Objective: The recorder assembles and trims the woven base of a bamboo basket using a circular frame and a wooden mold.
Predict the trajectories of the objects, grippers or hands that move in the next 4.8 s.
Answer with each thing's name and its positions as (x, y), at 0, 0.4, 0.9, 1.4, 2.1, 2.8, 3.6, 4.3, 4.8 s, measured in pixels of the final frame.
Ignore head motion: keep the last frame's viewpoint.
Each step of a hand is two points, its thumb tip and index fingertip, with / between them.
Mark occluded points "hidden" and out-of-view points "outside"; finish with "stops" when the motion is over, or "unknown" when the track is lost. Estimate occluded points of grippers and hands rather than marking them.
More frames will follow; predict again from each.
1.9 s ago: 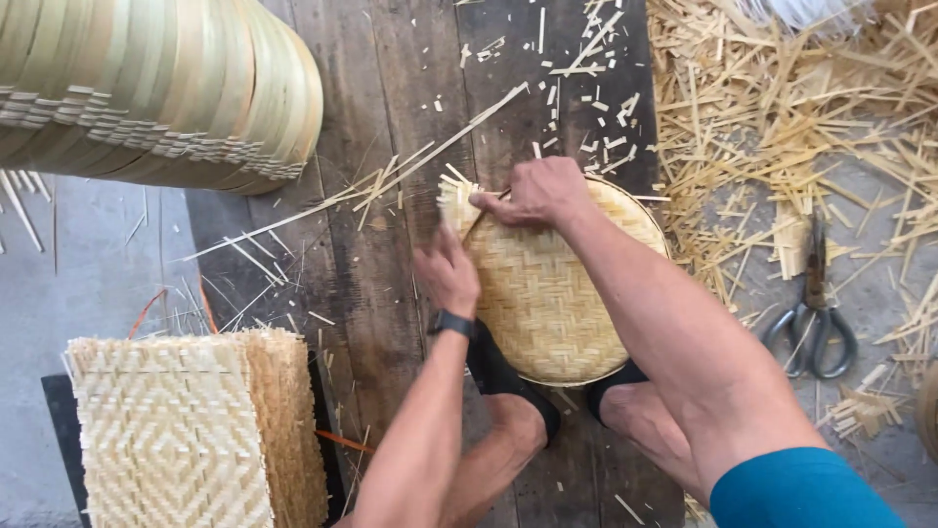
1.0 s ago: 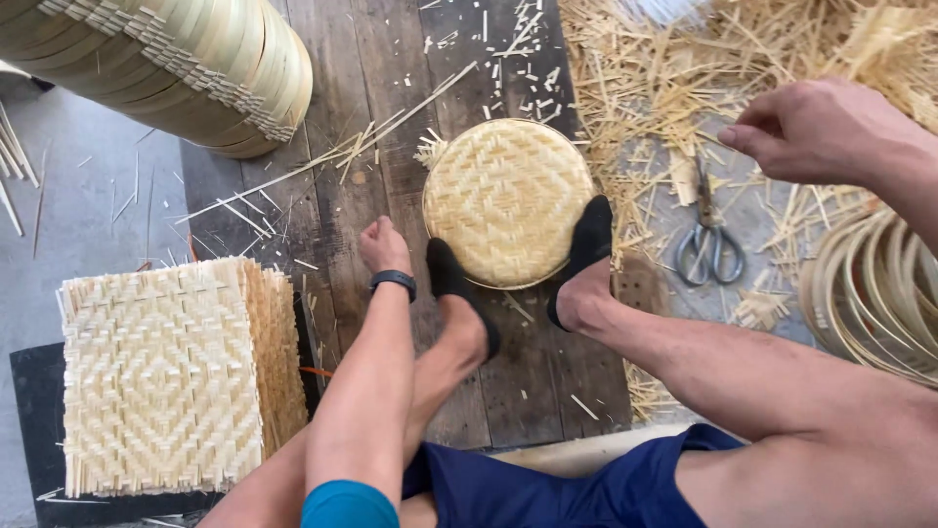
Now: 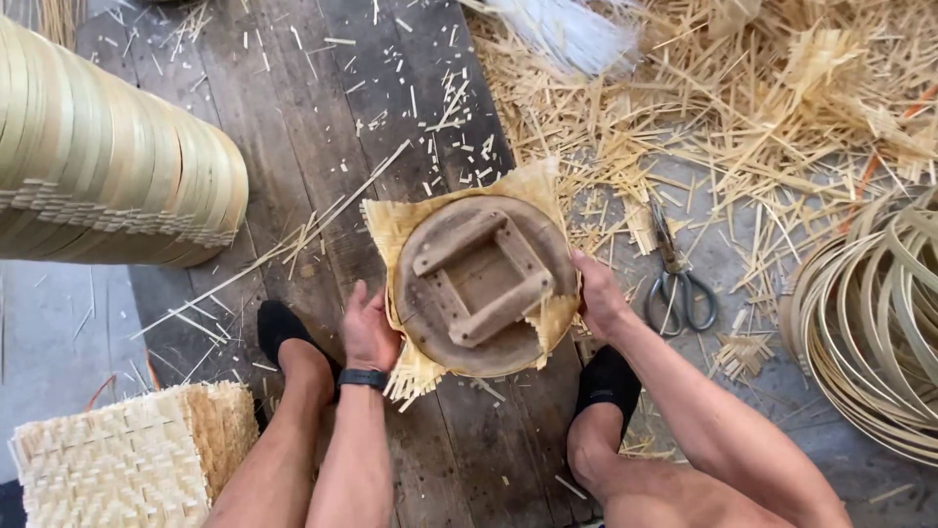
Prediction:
round woven bamboo basket: (481, 282) (463, 296) (471, 290) (472, 294) (477, 295) (474, 295) (471, 296) stops
round wooden mold: (484, 285) (462, 294) (472, 290) (472, 293) (477, 293) (475, 292) (472, 294) stops
large metal scissors: (674, 276) (641, 263) (626, 294) (585, 270) (563, 250) (577, 243) (576, 246) (542, 237) (537, 235)
left hand: (352, 284)/(396, 282) (488, 266)/(398, 290) (541, 307)/(456, 251) (532, 286)/(456, 257) (528, 315)/(477, 255) (509, 342)/(501, 266) (527, 303)/(470, 268) (518, 333)/(480, 273) (499, 353)/(485, 283)
right hand: (575, 250)/(549, 258) (642, 290)/(670, 266) (618, 313)/(644, 302) (593, 282)/(612, 279) (583, 267)/(601, 253) (593, 255)/(607, 239) (588, 263)/(602, 252) (558, 256)/(584, 225) (554, 253)/(574, 224)

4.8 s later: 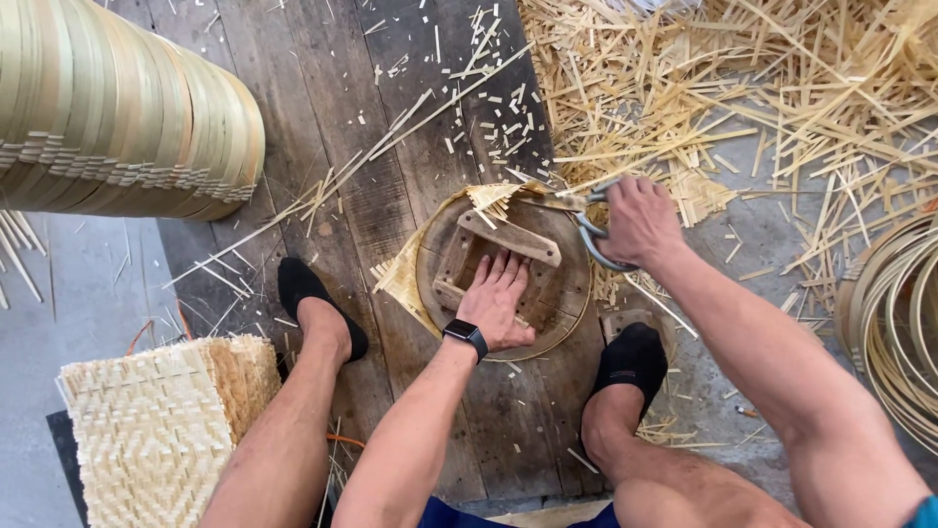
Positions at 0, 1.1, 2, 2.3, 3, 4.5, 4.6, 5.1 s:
large metal scissors: (583, 211) (578, 220) (571, 214) (605, 225) (578, 215) (715, 288) (679, 289) (728, 266)
left hand: (529, 333)/(521, 258) (548, 305)/(503, 232) (548, 250)/(479, 236) (555, 275)/(494, 240) (552, 307)/(511, 249) (523, 339)/(529, 280) (526, 338)/(528, 281) (516, 195)/(483, 185)
right hand: (601, 230)/(628, 200) (613, 239)/(639, 238) (594, 236)/(611, 201) (620, 237)/(637, 221) (597, 231)/(619, 204) (686, 296)/(701, 296) (678, 297)/(691, 294) (722, 292)/(745, 280)

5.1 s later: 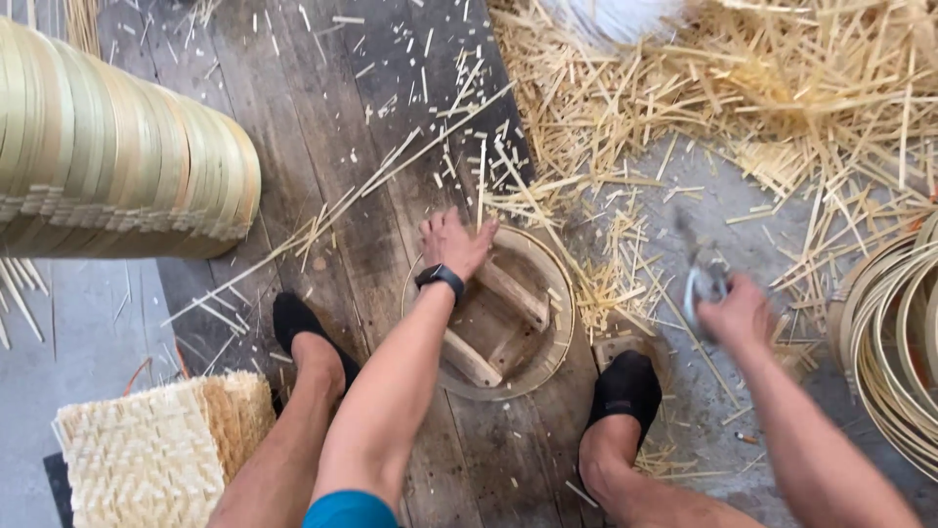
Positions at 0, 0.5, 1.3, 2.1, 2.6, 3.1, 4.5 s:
round woven bamboo basket: (488, 311) (487, 330) (503, 324) (508, 308) (508, 276) (498, 281) (454, 281)
round wooden mold: (488, 312) (489, 331) (502, 327) (511, 308) (514, 273) (504, 271) (555, 274)
large metal scissors: (701, 279) (679, 294) stops
left hand: (492, 219)/(461, 210) (551, 202)/(532, 192) (486, 234)/(474, 234) (433, 344)/(433, 344) (496, 360)/(491, 359) (457, 331)/(449, 335) (537, 333)/(512, 292)
right hand: (700, 304)/(722, 290) (597, 309)/(604, 296) (576, 306)/(586, 310) (588, 316)/(592, 314) (590, 300)/(596, 298) (509, 318)/(518, 281) (579, 362)/(577, 360)

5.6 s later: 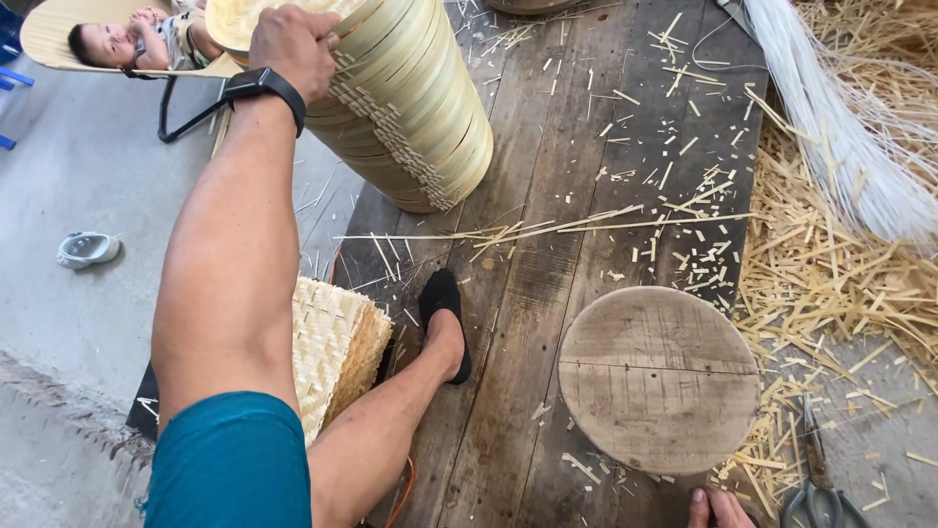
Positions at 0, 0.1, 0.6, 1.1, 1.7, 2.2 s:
round woven bamboo basket: (286, 18) (287, 20) (290, 52) (290, 52) hidden hidden
square woven bamboo mat: (319, 345) (319, 345) (262, 373) (194, 391) (742, 317) (637, 342)
left hand: (326, 35)/(341, 16) (326, 41)/(339, 21) (345, 388)/(305, 357) (259, 372)/(252, 376) (591, 294)/(596, 299) (543, 317)/(533, 302)
right hand: (700, 486)/(703, 480) (700, 486)/(701, 477) (716, 477)/(715, 475) (664, 462)/(655, 465) (816, 453)/(838, 428) (702, 422)/(712, 425)

